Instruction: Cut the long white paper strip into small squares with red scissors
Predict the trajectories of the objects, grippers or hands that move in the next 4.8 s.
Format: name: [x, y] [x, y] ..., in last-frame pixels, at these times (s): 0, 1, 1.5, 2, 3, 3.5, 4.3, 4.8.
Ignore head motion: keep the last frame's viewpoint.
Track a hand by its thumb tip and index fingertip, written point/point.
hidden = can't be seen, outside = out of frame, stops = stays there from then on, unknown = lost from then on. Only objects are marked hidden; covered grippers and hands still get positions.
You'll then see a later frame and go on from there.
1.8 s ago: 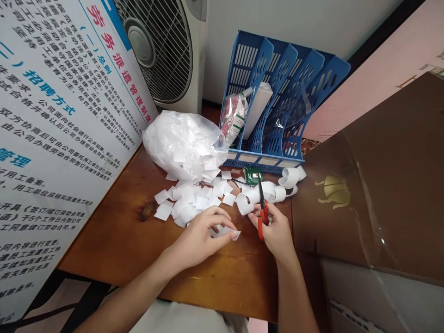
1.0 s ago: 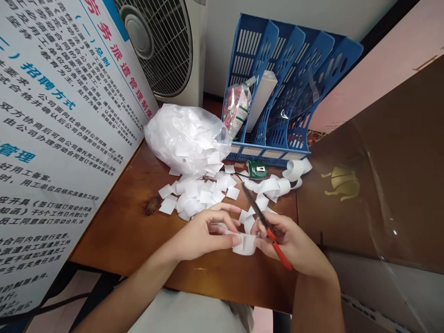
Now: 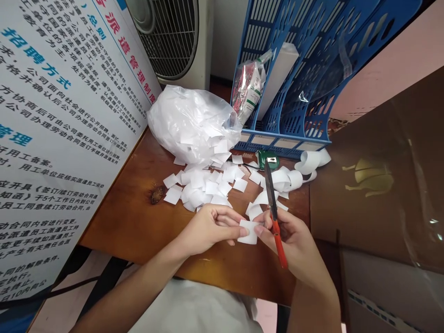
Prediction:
red-handled scissors: [275, 220] [264, 200] [258, 234] [252, 270] [251, 267] [250, 267] [247, 268] [246, 268]
small white paper square: [248, 232] [237, 222] [225, 221] [227, 222] [230, 225] [229, 225] [226, 224] [225, 225]
left hand: [250, 235]/[245, 225] [240, 219]/[238, 219] [225, 218]/[225, 216] [228, 219]/[227, 217] [230, 221]/[230, 218] [230, 222]/[230, 218] [228, 220]/[229, 218] [227, 219]/[228, 217]
right hand: [255, 229]/[267, 231] [253, 215]/[263, 216] unknown

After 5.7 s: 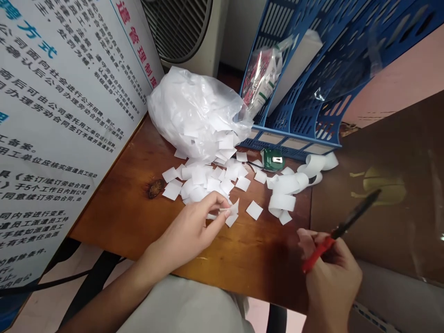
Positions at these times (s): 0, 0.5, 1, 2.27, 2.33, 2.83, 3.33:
red-handled scissors: [333, 237] [285, 199] [319, 222] [293, 239] [281, 246] [267, 234] [266, 230]
long curled white paper strip: [297, 182] [297, 182] [297, 182] [303, 193] [299, 197] [296, 198] [289, 200]
small white paper square: [233, 209] [245, 212] [270, 223] [245, 233] [248, 252] [245, 242] [242, 240]
left hand: [229, 214]/[227, 214] [248, 213]/[248, 214] [266, 220]/[267, 223] [249, 227]/[244, 228] [247, 248]/[246, 247] [247, 238]/[251, 225] [250, 239]/[245, 232]
right hand: [295, 232]/[307, 242] [268, 200]/[273, 202] [288, 211]/[296, 225] [275, 240]/[288, 244] [269, 251]/[276, 253] [253, 241]/[263, 244] [251, 237]/[262, 239]

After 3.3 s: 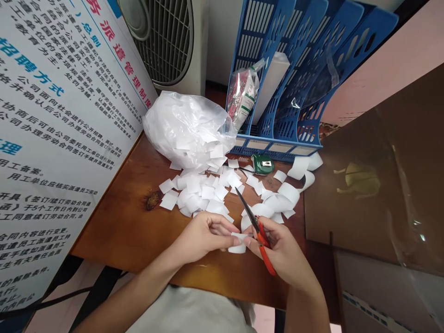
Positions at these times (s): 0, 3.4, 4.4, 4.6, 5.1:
red-handled scissors: [259, 232] [255, 275] stops
long curled white paper strip: [279, 201] [272, 193] stops
small white paper square: [237, 243] [233, 236] stops
left hand: [244, 242]/[239, 236] [236, 236]/[235, 231] stops
right hand: [246, 240]/[256, 241] [245, 294]/[245, 296] [245, 293]/[246, 297] [245, 295]/[247, 299] [241, 292]/[248, 308]

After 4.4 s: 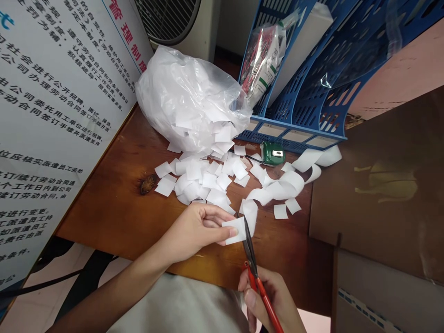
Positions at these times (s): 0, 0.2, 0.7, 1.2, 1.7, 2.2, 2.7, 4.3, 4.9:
red-handled scissors: [253, 272] [253, 272] [251, 272] [250, 273] [305, 263] [296, 203] [285, 194] [268, 234] [274, 223]
long curled white paper strip: [283, 189] [283, 189] [283, 189] [283, 190] [305, 185] [314, 182] [328, 187] [307, 200] [306, 193]
small white paper square: [234, 230] [234, 231] [232, 231] [231, 233] [227, 213] [237, 197] [254, 244] [248, 248] [245, 226]
left hand: [239, 231]/[235, 224] [239, 231]/[236, 224] [240, 234]/[236, 226] [241, 235]/[235, 228] [230, 214]/[227, 211] [237, 200]/[238, 202] [249, 244]/[252, 246] [255, 253]/[248, 236] [252, 234]/[244, 226]
right hand: [243, 290]/[242, 290] [242, 291]/[242, 291] [239, 287]/[243, 300] [239, 288]/[244, 302] [275, 256]/[282, 273] [289, 216]/[296, 220] [281, 212]/[294, 216] [259, 244]/[260, 243] [252, 227]/[264, 228]

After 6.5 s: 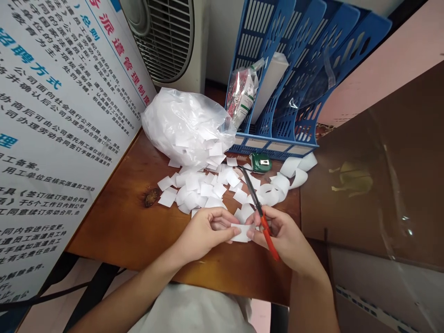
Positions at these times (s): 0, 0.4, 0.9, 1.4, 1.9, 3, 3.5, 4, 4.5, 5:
red-handled scissors: [262, 216] [266, 205] [259, 224] [253, 243] [246, 262] [247, 262] [246, 261] [245, 264] [244, 267] [289, 232]
small white paper square: [241, 233] [232, 225] [221, 223] [226, 224] [226, 225] [226, 225] [226, 224] [224, 225] [224, 226] [222, 219]
left hand: [243, 230]/[238, 227] [234, 224]/[235, 223] [224, 219]/[224, 216] [228, 221]/[226, 218] [229, 222]/[228, 218] [229, 222]/[228, 219] [229, 221]/[228, 219] [228, 223]/[227, 219] [228, 222]/[226, 219] [222, 217]/[222, 217]
right hand: [248, 235]/[256, 229] [253, 224]/[265, 226] unknown

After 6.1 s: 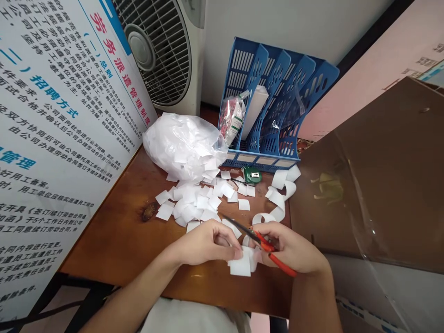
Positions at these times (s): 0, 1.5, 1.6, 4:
red-handled scissors: hidden [252, 233] [253, 233] [244, 282]
long curled white paper strip: hidden [264, 206] [264, 206] [255, 205]
small white paper square: [239, 265] [233, 240] [233, 240] [222, 240]
left hand: [245, 258]/[240, 257] [238, 243]/[231, 232] [238, 245]/[231, 231] [223, 238]/[221, 235]

